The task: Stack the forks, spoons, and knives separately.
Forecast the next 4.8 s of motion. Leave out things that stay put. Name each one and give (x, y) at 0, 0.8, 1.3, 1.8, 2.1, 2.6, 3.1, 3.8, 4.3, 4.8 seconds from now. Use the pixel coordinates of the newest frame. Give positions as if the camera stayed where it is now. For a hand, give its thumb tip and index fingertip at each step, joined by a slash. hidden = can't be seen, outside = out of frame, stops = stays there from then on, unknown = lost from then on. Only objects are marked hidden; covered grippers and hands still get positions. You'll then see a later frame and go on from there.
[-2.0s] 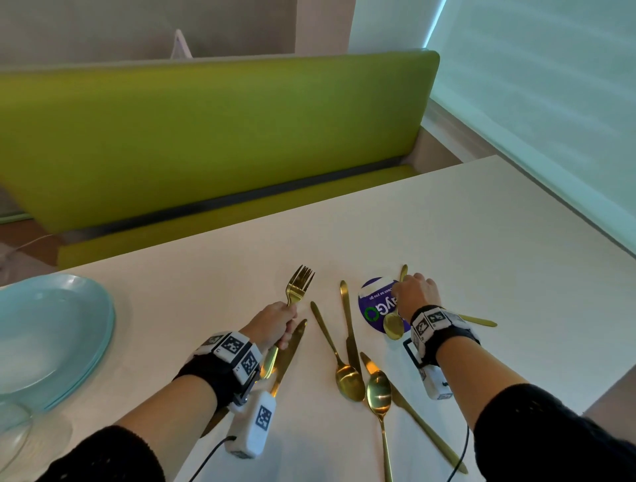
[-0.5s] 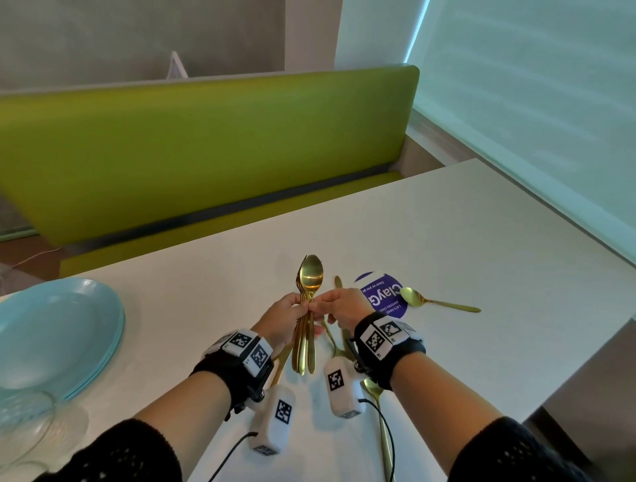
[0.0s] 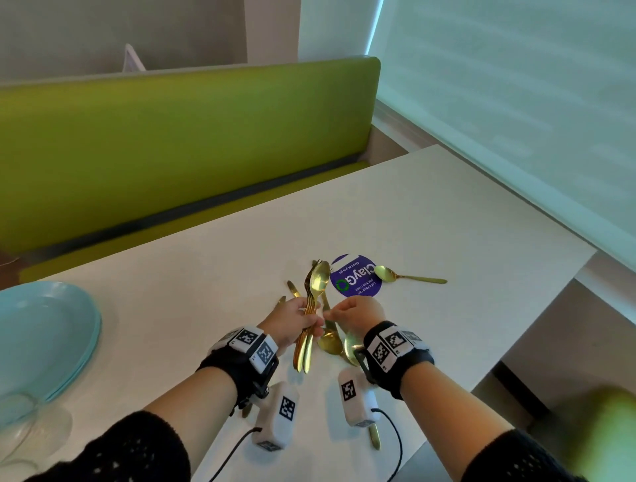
bunch of gold forks: (306, 316) (295, 328) (298, 322) (265, 313) (244, 308) (241, 301) (276, 318) (299, 311) (299, 295) (309, 296)
gold spoon: (314, 308) (300, 324) (303, 318) (270, 308) (249, 303) (246, 296) hidden hidden hidden hidden
gold spoon: (358, 366) (362, 362) (308, 318) (265, 308) (243, 302) (241, 295) hidden hidden hidden hidden
gold spoon: (316, 320) (316, 320) (316, 320) (316, 320) (307, 309) (305, 310) (302, 282) (304, 304) (305, 289) (315, 290)
left hand: (315, 318)/(320, 310) (307, 326)/(310, 323) (311, 322)/(315, 314) (276, 317)/(279, 304) (254, 308)/(258, 299) (250, 302)/(253, 291) (284, 327)/(292, 313) (308, 320)/(313, 312) (308, 296)/(313, 291) (320, 290)/(324, 292)
right hand: (323, 312)/(332, 315) (359, 366)/(370, 368) (309, 315)/(312, 321) (300, 296)/(304, 303) (312, 311)/(313, 309) (313, 305)/(314, 303) (285, 304)/(287, 304) (316, 319)/(314, 313) (408, 280)/(406, 278) (414, 282)/(408, 282)

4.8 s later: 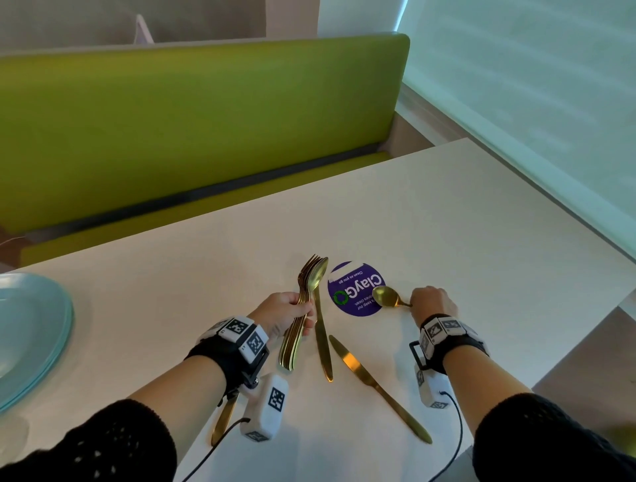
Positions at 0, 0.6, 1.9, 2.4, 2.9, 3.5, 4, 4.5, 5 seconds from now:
bunch of gold forks: (298, 311) (311, 316) outside outside outside hidden hidden hidden hidden
gold spoon: (410, 305) (330, 309) hidden hidden hidden hidden hidden hidden hidden
gold knife: (249, 363) (249, 363) (249, 363) (249, 363) (249, 363) (249, 363) (245, 372) (274, 352) (250, 346)
left hand: (311, 305)/(315, 309) (325, 311)/(328, 310) outside outside outside outside/(123, 454) (195, 356)/(203, 350) (240, 353)/(245, 356) (250, 340)/(261, 355)
right hand: (423, 300)/(416, 299) (327, 308)/(327, 314) outside outside outside (242, 463)/(255, 453) (227, 381)/(250, 381) (265, 369)/(270, 379) (248, 360)/(244, 377)

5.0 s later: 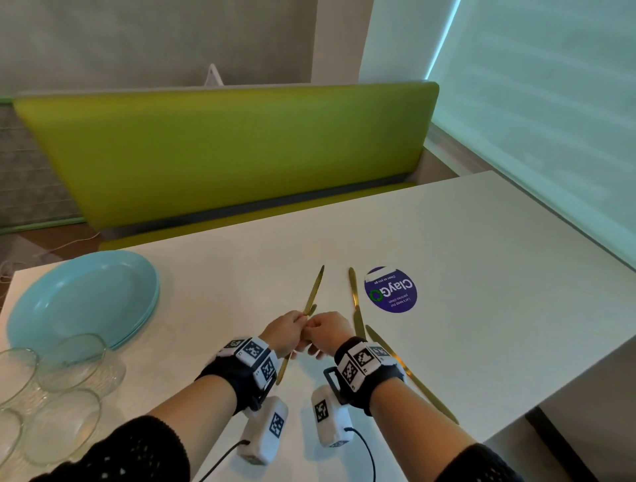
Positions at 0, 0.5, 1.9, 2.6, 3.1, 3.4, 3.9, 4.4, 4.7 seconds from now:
gold knife: (302, 322) (273, 297) (315, 328) (331, 319) (322, 321) (308, 322) (269, 324) (235, 321) (233, 324)
gold knife: (357, 310) (357, 305) (332, 306) (332, 319) (323, 321) (309, 322) (273, 325) (239, 322) (238, 324)
gold knife: (409, 374) (409, 374) hidden (411, 373) (409, 373) (356, 330) (280, 325) (240, 321) (238, 324)
left hand: (304, 315)/(311, 330) (273, 298)/(283, 305) (312, 333)/(330, 331) (332, 321)/(337, 328) (323, 324)/(330, 327) (310, 323)/(317, 326) (280, 348)/(286, 338) (232, 333)/(245, 323) (232, 337)/(243, 326)
right hand: (302, 330)/(301, 341) (362, 300)/(366, 304) (322, 316)/(323, 316) (402, 380)/(420, 369) (405, 381)/(418, 374) (355, 336)/(361, 351) (280, 319)/(282, 336) (265, 339)/(277, 347) (257, 340)/(273, 348)

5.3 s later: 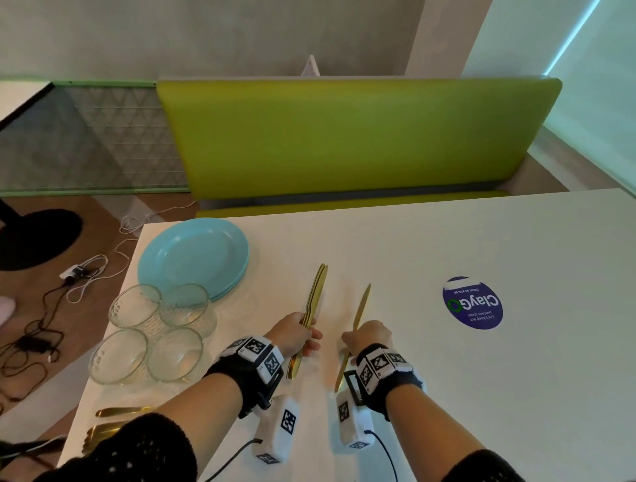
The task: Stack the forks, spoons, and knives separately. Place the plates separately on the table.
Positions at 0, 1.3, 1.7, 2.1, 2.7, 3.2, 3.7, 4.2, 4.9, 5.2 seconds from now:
gold knife: (307, 320) outside outside (152, 481) hidden hidden hidden hidden hidden hidden
gold knife: (308, 320) outside outside (152, 481) hidden hidden hidden hidden hidden hidden
gold knife: (310, 320) outside outside outside hidden hidden hidden hidden hidden hidden
gold knife: (353, 337) (194, 481) (161, 480) (161, 478) hidden hidden hidden hidden hidden hidden
light blue plate: (194, 259) (194, 259) (194, 259) (194, 259) (194, 259) (194, 259) (194, 259) (199, 261) (188, 199) (189, 191)
light blue plate: hidden hidden hidden hidden hidden hidden hidden (197, 262) (182, 199) (176, 196)
light blue plate: hidden hidden hidden hidden hidden hidden hidden (197, 263) (182, 200) (175, 200)
light blue plate: hidden hidden hidden hidden hidden hidden hidden (197, 265) (182, 201) (175, 204)
left hand: (306, 331)/(314, 323) outside/(184, 480) outside/(143, 472) outside/(154, 456) (117, 465)/(157, 433) (98, 390)/(128, 375) (110, 232)/(114, 207) (146, 276)/(154, 258) (122, 210)/(124, 182) (98, 197)/(101, 191)
right hand: (344, 338)/(347, 346) outside outside outside outside (240, 409)/(239, 420) (241, 269)/(247, 277) (232, 273)/(250, 263) (223, 224)/(244, 203) (246, 224)/(255, 198)

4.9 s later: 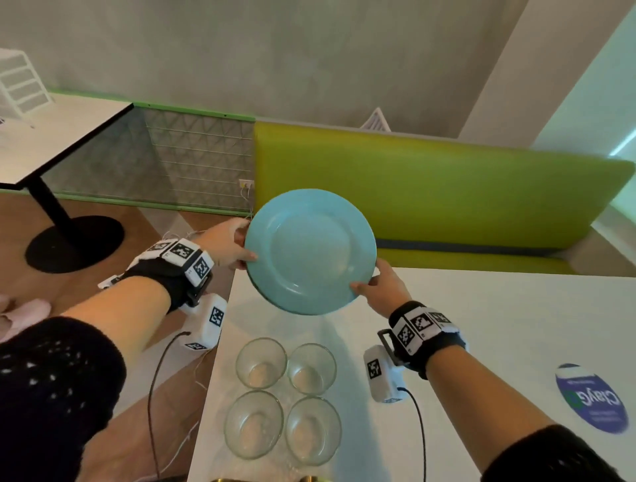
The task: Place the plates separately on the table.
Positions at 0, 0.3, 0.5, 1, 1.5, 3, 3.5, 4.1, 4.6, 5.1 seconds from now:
light blue plate: (311, 250) (355, 257) (412, 308) outside outside outside outside stops
light blue plate: (311, 252) (354, 258) (404, 307) (548, 476) (459, 370) (450, 367) (561, 427) outside outside outside
light blue plate: (311, 253) (351, 268) (402, 331) outside (471, 392) (456, 386) (572, 450) (599, 393) (553, 339) (560, 348)
light blue plate: (311, 254) (350, 273) (398, 340) outside (474, 403) (456, 393) (570, 455) (599, 398) (557, 345) (564, 354)
left hand: (257, 258)/(254, 228) (278, 258)/(278, 250) (322, 298)/(315, 299) (463, 425)/(467, 434) (429, 370)/(411, 363) (408, 354)/(400, 350) (496, 386)/(495, 387) (557, 347)/(536, 349) (521, 306)/(496, 308) (528, 316)/(507, 318)
right hand: (351, 284)/(367, 262) (425, 305)/(426, 275) (508, 389)/(510, 343) outside outside outside outside outside outside outside

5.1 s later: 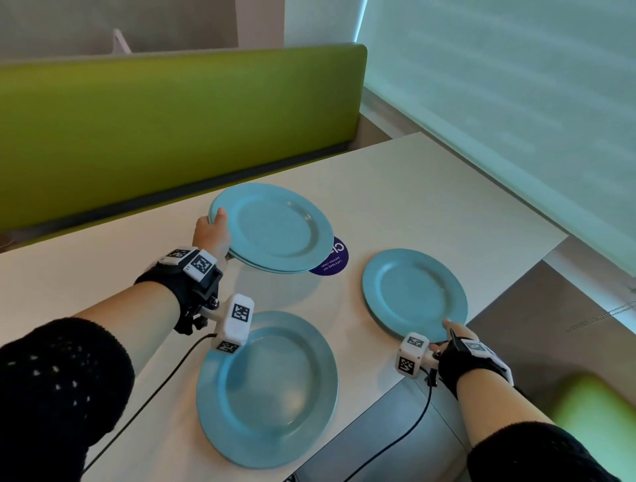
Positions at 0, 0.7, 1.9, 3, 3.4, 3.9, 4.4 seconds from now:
light blue plate: (271, 226) (289, 228) (226, 229) (205, 241) (201, 236) stops
light blue plate: (270, 230) (290, 232) (61, 212) (38, 222) (43, 223) (116, 224) (275, 217)
left hand: (220, 210)/(221, 219) (239, 208)/(242, 217) outside outside outside (21, 215)/(54, 218) (156, 218)/(161, 227)
right hand: (443, 323)/(434, 326) (426, 278)/(437, 279) (262, 239)/(264, 239) (218, 245)/(232, 261) (214, 253)/(228, 257) (210, 238)/(203, 244) (312, 231)/(312, 231)

